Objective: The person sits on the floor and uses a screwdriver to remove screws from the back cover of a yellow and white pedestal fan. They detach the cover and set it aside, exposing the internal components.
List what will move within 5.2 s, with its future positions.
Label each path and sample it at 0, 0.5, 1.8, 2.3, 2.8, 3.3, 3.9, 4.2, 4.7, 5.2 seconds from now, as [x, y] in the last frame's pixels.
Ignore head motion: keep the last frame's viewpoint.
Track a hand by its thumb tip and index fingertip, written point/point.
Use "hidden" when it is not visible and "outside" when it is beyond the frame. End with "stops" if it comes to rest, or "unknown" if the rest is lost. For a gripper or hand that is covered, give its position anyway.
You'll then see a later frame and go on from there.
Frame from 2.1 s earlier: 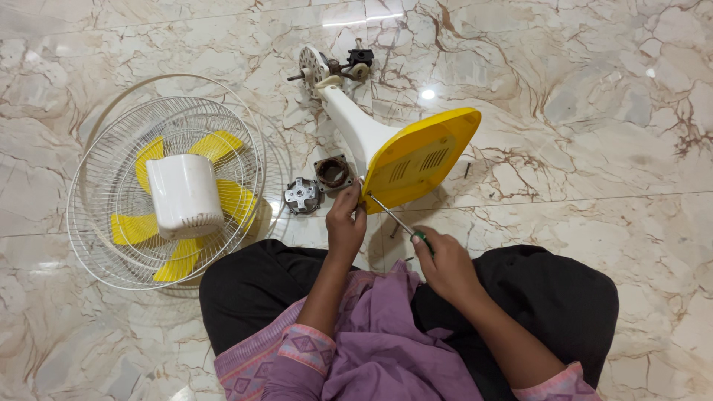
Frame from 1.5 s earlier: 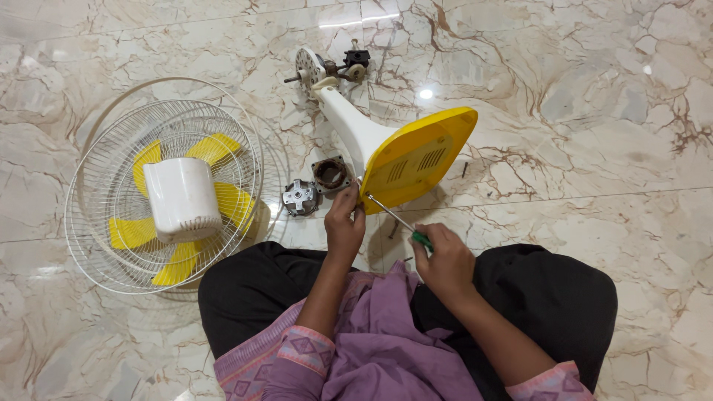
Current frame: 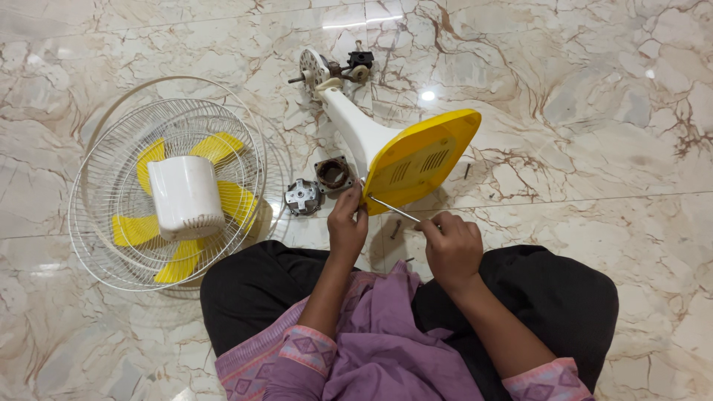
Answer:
green-handled screwdriver: [414, 219] [414, 206] [391, 210] [392, 211] [458, 201] [497, 182] [580, 172] [658, 332] hidden hidden
white fan stand with yellow base: [388, 146] [392, 151] [396, 151] [396, 152] [397, 157] [398, 162] [397, 173] [382, 167] [407, 176] [407, 176]
left hand: [360, 207]/[359, 180] [368, 212]/[367, 184] [377, 217]/[371, 192] [374, 221]/[370, 192] [375, 221]/[369, 196] [373, 227]/[367, 203] [379, 231]/[367, 199] [378, 225]/[355, 197] [348, 254]/[333, 218] [285, 294]/[281, 271]
right hand: [424, 227]/[421, 227] [394, 214]/[397, 211] [381, 216]/[391, 205] [386, 210]/[390, 204] [460, 218]/[461, 206] [495, 199]/[497, 196] [558, 182]/[567, 176] [660, 276]/[673, 269] [498, 279]/[518, 276] [463, 254]/[488, 252]

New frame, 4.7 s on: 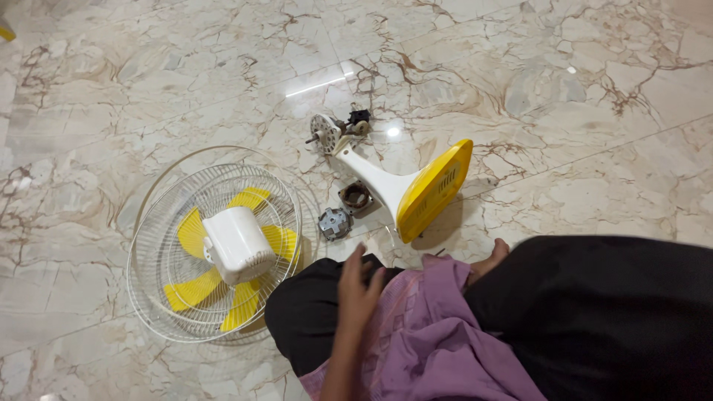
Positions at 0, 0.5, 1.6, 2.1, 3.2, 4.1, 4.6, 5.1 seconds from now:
green-handled screwdriver: hidden hidden [643, 161] [481, 193] [529, 191] [479, 153] [507, 198] [494, 208]
left hand: [382, 270]/[361, 243] [340, 319]/[331, 299] [363, 335]/[352, 315] [408, 303]/[393, 282] [313, 349]/[299, 316] outside [440, 229]/[412, 214] [416, 221]/[403, 207]
right hand: [511, 260]/[526, 253] [475, 248]/[495, 240] [639, 181]/[635, 174] [481, 206]/[478, 196] [508, 201]/[513, 198] [496, 173]/[492, 151] [501, 211]/[514, 201] [495, 218]/[504, 206]

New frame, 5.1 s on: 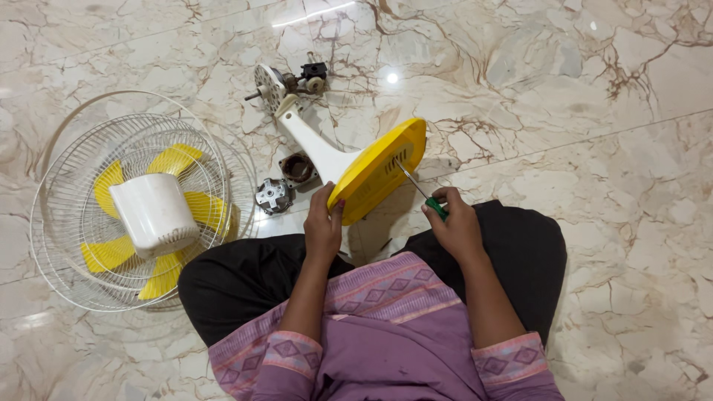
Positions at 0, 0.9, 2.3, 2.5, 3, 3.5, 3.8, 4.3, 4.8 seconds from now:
green-handled screwdriver: [426, 196] [427, 196] [424, 197] [418, 195] [427, 194] [428, 187] [425, 193] [416, 207] [418, 206]
left hand: [340, 201]/[330, 185] [375, 161]/[376, 134] [384, 168]/[379, 138] [383, 165]/[377, 138] [382, 166]/[377, 140] stops
right hand: [424, 207]/[437, 195] [425, 205]/[437, 194] [421, 202]/[433, 192] [426, 195]/[425, 207] [422, 202]/[437, 197] [423, 198]/[444, 182] [415, 203]/[433, 193] [420, 191]/[408, 207] [419, 213]/[419, 203]

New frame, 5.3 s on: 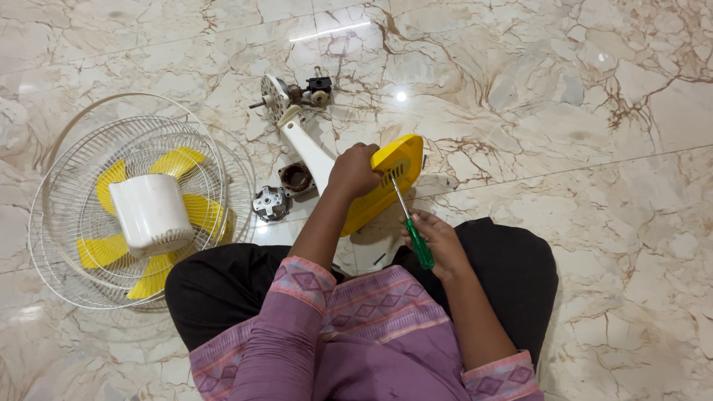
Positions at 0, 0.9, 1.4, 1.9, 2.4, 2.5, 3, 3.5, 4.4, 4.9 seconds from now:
green-handled screwdriver: [410, 222] [421, 212] [419, 211] [419, 211] [419, 211] [419, 210] [418, 211] [415, 212] [408, 207] [400, 220]
left hand: [381, 177]/[378, 152] [373, 175]/[379, 154] [373, 176]/[379, 155] [372, 176]/[380, 156] [371, 175]/[379, 157] [372, 176]/[379, 157] [373, 176]/[378, 160] [370, 180]/[378, 157] [358, 181]/[367, 152] [359, 182]/[368, 152]
right hand: [415, 218]/[408, 214] [422, 224]/[425, 208] [419, 220]/[422, 207] [420, 220]/[422, 206] [419, 220]/[422, 206] [420, 220]/[422, 206] [418, 220]/[421, 207] [414, 217]/[421, 215] [406, 216]/[421, 213] [405, 219]/[394, 228]

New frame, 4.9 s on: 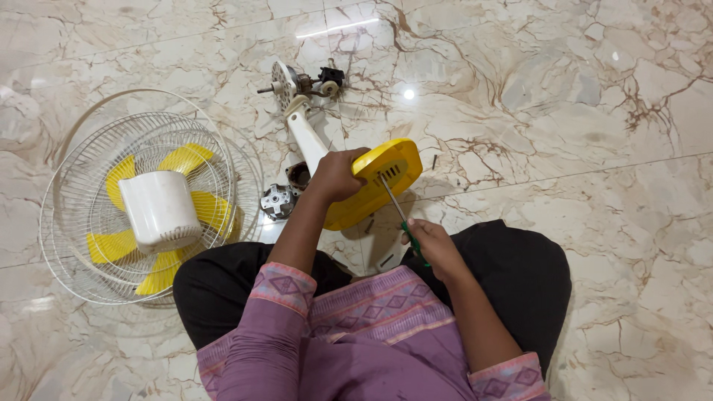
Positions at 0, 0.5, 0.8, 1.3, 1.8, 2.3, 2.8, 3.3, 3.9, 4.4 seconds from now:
green-handled screwdriver: [404, 221] [412, 211] [405, 223] [408, 213] [406, 214] [408, 215] [418, 201] [413, 212] [411, 212] [406, 216]
right hand: [409, 220]/[399, 228] [410, 220]/[422, 211] [410, 220]/[402, 223] [410, 223]/[418, 210] [400, 227]/[408, 208] [411, 227]/[417, 209] [426, 207]/[429, 197] [410, 221]/[415, 211] [415, 223]/[416, 213] [404, 223]/[408, 225]

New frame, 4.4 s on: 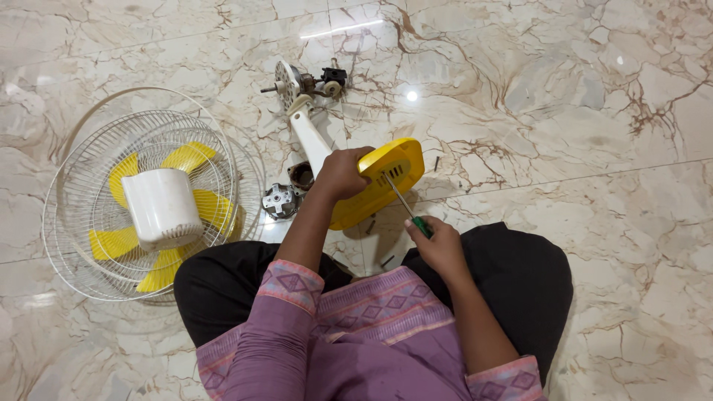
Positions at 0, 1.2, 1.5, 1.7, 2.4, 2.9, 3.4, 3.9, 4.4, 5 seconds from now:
green-handled screwdriver: [412, 216] [415, 211] [421, 208] [421, 208] [430, 202] [409, 182] [403, 174] [409, 175] [389, 179] [408, 189]
right hand: [410, 223]/[414, 225] [422, 214]/[421, 213] [420, 216]/[432, 206] [420, 217]/[431, 203] [409, 202]/[413, 202] [390, 174]/[390, 175] [389, 179]/[395, 178] [388, 177]/[391, 180] [389, 182]/[395, 176] [406, 207]/[413, 184]

